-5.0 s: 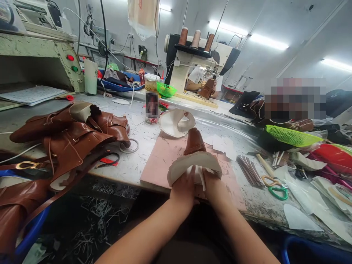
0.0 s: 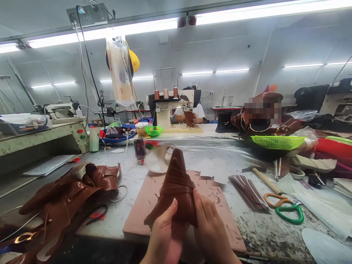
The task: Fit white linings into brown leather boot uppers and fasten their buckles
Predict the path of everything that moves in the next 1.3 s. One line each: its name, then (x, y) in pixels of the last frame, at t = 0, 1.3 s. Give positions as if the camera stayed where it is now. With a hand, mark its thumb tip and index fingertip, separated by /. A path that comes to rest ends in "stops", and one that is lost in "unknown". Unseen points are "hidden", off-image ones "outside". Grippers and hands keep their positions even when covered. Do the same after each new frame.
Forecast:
brown leather boot upper with white lining: (176, 191) (187, 203)
right hand: (200, 212)/(195, 193) (205, 202)/(191, 190)

